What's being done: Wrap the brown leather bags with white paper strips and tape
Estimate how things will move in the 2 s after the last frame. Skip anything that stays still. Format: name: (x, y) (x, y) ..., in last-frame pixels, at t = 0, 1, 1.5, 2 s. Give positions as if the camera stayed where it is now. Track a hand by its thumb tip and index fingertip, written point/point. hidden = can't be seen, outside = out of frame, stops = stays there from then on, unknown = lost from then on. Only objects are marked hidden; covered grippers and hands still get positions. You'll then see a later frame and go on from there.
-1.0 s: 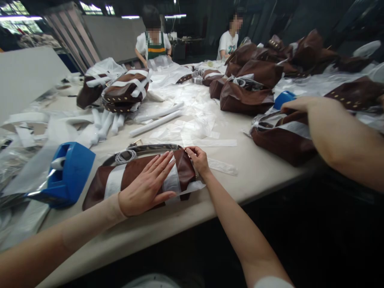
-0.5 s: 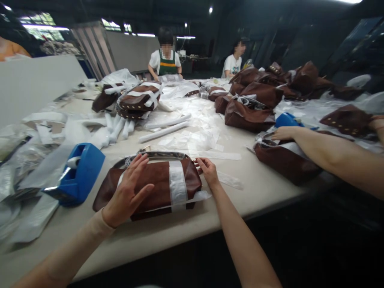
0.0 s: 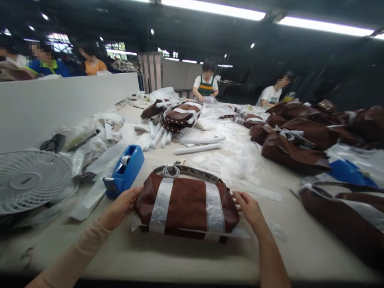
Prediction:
brown leather bag with white strips: (187, 205) (175, 83) (156, 100) (156, 100)
left hand: (147, 187)/(152, 189) (161, 79)/(165, 86) (144, 151)/(146, 147) (106, 215)/(111, 205)
right hand: (233, 191)/(231, 193) (222, 177)/(223, 174) (212, 181)/(213, 178) (209, 180)/(213, 180)

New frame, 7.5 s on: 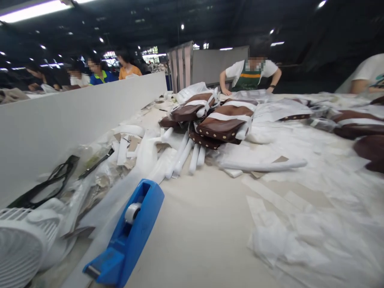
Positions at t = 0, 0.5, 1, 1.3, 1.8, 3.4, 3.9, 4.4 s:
white paper strip: hidden hidden hidden outside outside (222, 215) (216, 213) (232, 222)

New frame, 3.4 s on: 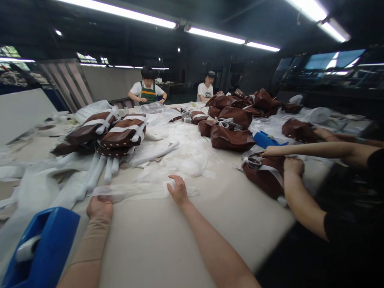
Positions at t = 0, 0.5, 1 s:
white paper strip: (138, 191) (135, 193) (146, 192)
right hand: (169, 185)/(168, 177) (166, 190)/(162, 188) (166, 185)/(164, 185)

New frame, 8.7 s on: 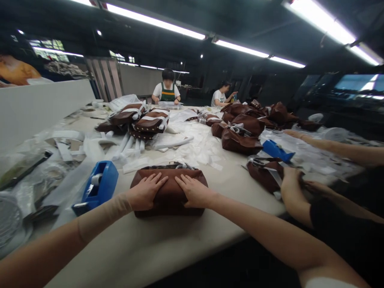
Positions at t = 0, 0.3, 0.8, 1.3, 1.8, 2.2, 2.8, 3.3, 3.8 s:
left hand: (155, 203)/(167, 177) (151, 201)/(166, 183) (159, 207)/(169, 191) (166, 214)/(171, 193) (175, 205)/(178, 182) (172, 207)/(167, 177) (164, 209)/(161, 181) (190, 209)/(193, 181) (189, 209)/(188, 179)
right hand: (184, 205)/(176, 177) (185, 202)/(176, 182) (191, 200)/(177, 190) (191, 201)/(177, 192) (171, 207)/(170, 184) (181, 207)/(181, 177) (185, 204)/(185, 179) (187, 203)/(186, 180) (192, 187)/(189, 180)

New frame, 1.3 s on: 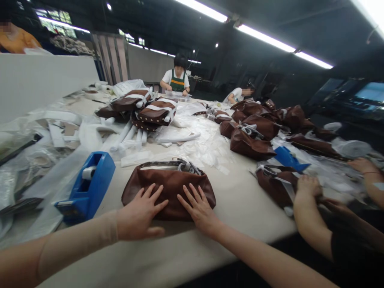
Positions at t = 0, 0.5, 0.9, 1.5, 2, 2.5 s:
left hand: (163, 221)/(171, 197) (174, 210)/(180, 184) (171, 212)/(168, 177) (161, 214)/(161, 181) (192, 220)/(198, 187) (190, 220)/(192, 184)
right hand: (193, 207)/(178, 196) (170, 216)/(171, 188) (181, 213)/(184, 179) (186, 209)/(188, 182) (188, 208)/(189, 183) (196, 193)/(193, 183)

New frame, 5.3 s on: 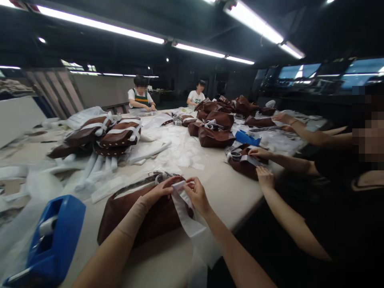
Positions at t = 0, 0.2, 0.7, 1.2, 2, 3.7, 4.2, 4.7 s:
white paper strip: (187, 214) (192, 211) (180, 220) (213, 190) (200, 184) (158, 175) (182, 271) (182, 246)
left hand: (178, 187)/(181, 181) (174, 184)/(176, 184) (165, 178)/(167, 176) (173, 185)/(167, 187) (163, 183)/(156, 186) (153, 169)/(153, 169) (148, 169)/(150, 166) (155, 173)/(158, 170)
right hand: (184, 185)/(187, 183) (181, 182)/(184, 179) (169, 181)/(172, 184) (214, 179)/(216, 176) (194, 189)/(195, 186) unknown

